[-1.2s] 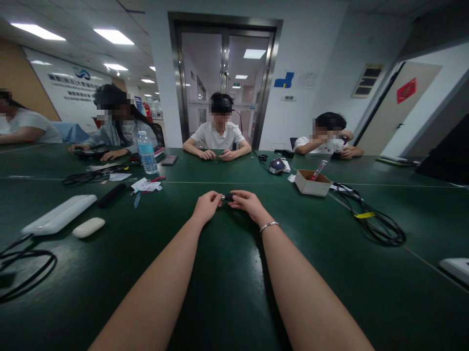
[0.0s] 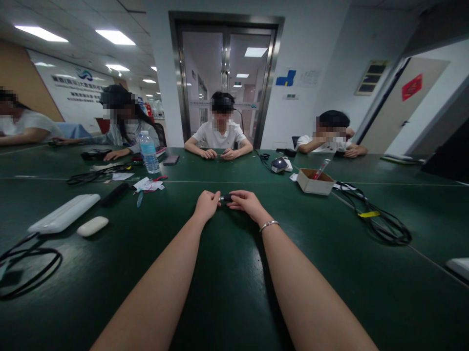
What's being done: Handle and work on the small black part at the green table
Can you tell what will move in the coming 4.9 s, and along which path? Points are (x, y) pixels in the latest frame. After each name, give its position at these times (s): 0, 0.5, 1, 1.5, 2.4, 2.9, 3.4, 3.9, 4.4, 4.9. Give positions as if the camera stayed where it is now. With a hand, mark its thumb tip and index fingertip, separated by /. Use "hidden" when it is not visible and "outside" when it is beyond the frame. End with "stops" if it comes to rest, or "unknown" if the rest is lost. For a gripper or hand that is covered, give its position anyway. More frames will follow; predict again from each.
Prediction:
left hand: (220, 192)/(220, 206) (220, 192)/(220, 198) (222, 196)/(223, 194) (223, 196)/(222, 199) (223, 196)/(224, 198) (224, 196)/(224, 197) (223, 192)/(221, 201) (220, 189)/(219, 201) (221, 189)/(219, 201) (224, 195)/(225, 192)

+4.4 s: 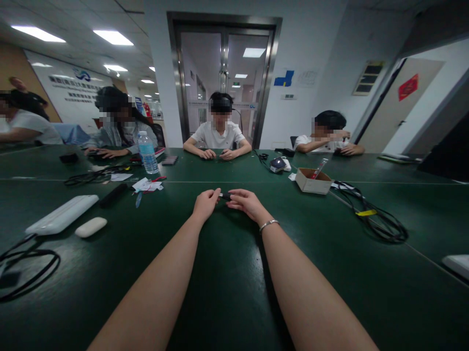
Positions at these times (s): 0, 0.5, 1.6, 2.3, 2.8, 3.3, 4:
left hand: (220, 189)/(218, 201) (223, 195)/(224, 192) stops

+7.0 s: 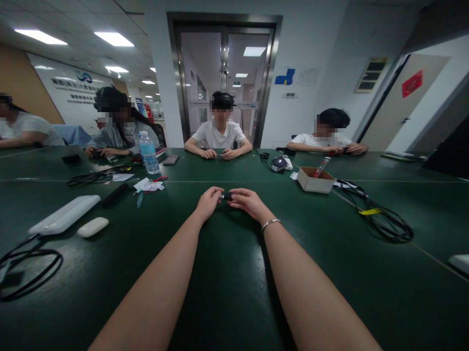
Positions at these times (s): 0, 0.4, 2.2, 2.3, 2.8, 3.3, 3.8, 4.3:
left hand: (220, 193)/(224, 191) (221, 196)/(224, 192) (254, 205)/(263, 195) (240, 198)/(247, 189) (222, 198)/(225, 194) stops

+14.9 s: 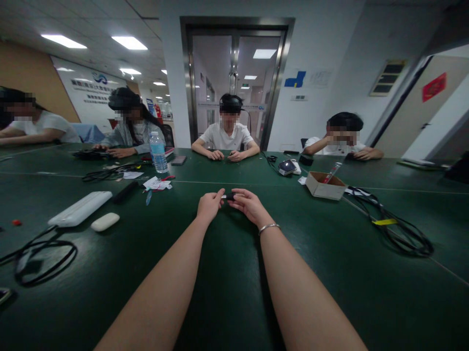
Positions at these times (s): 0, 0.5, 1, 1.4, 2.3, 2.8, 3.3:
left hand: (224, 189)/(222, 204) (223, 189)/(222, 204) (226, 193)/(225, 199) (225, 192)/(226, 194) stops

